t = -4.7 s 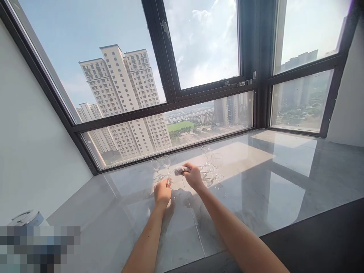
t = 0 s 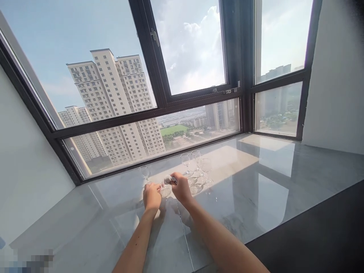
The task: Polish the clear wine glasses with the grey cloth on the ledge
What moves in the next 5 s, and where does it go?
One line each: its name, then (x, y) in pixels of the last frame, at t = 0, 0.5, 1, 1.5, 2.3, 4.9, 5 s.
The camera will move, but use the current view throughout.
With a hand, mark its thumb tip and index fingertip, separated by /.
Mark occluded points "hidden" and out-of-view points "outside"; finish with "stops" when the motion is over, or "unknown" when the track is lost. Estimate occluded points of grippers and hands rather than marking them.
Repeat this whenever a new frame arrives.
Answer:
grey cloth: (169, 180) (177, 176) (172, 177) (181, 172) (173, 177) (173, 169) (175, 169)
clear wine glass: (167, 189) (167, 175) (170, 186) (173, 181) (170, 183) hidden hidden
left hand: (158, 189)/(163, 188) (159, 184)/(162, 183) (162, 188)/(164, 194) (162, 187)/(166, 190) (164, 187)/(165, 188) (171, 179)/(170, 182) (160, 179)/(159, 181)
right hand: (174, 182)/(169, 180) (179, 178)/(177, 177) (174, 179)/(173, 178) (183, 175)/(181, 173) (177, 179)/(176, 175) (175, 171)/(174, 170) (176, 171)/(175, 170)

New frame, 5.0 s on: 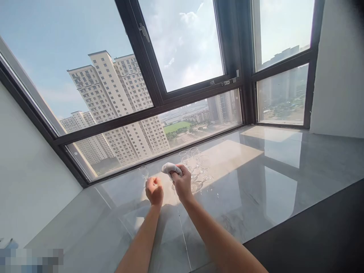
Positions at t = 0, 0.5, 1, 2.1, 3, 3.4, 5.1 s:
grey cloth: (171, 169) (170, 173) (170, 176) (170, 177) (171, 176) (167, 184) (186, 163)
clear wine glass: (144, 174) (144, 172) (158, 179) (166, 186) (165, 182) (165, 186) hidden
left hand: (159, 179)/(157, 181) (152, 182)/(150, 183) (160, 188)/(160, 198) (154, 192)/(158, 192) (151, 190)/(155, 190) (156, 192)/(159, 191) unknown

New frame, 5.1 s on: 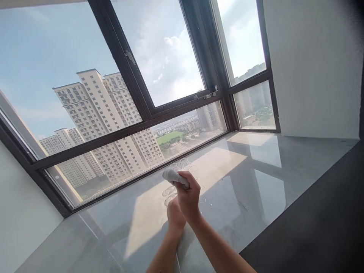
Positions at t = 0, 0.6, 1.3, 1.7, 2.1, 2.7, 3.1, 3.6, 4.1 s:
grey cloth: (173, 177) (207, 161) (206, 162) stops
right hand: (175, 178)/(175, 173) (210, 163)/(207, 159) (208, 164)/(206, 161) stops

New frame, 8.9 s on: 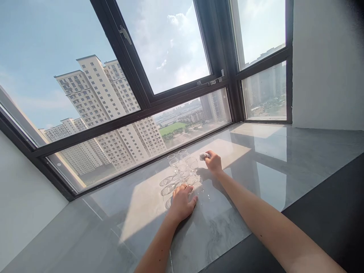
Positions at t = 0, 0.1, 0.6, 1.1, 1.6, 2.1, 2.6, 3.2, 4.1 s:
clear wine glass: (176, 168) (176, 168) (176, 168) (176, 168) (176, 168) (176, 168) (174, 174) (135, 182) (136, 181)
clear wine glass: (183, 171) (183, 171) (183, 171) (179, 178) (137, 180) (136, 183) stops
left hand: (196, 197)/(195, 189) (196, 197)/(195, 189) (196, 197)/(195, 189) (191, 201)/(193, 194) (148, 194)/(147, 190) (185, 189)/(182, 181) (182, 199)/(178, 189) (149, 200)/(146, 195) (164, 203)/(160, 197)

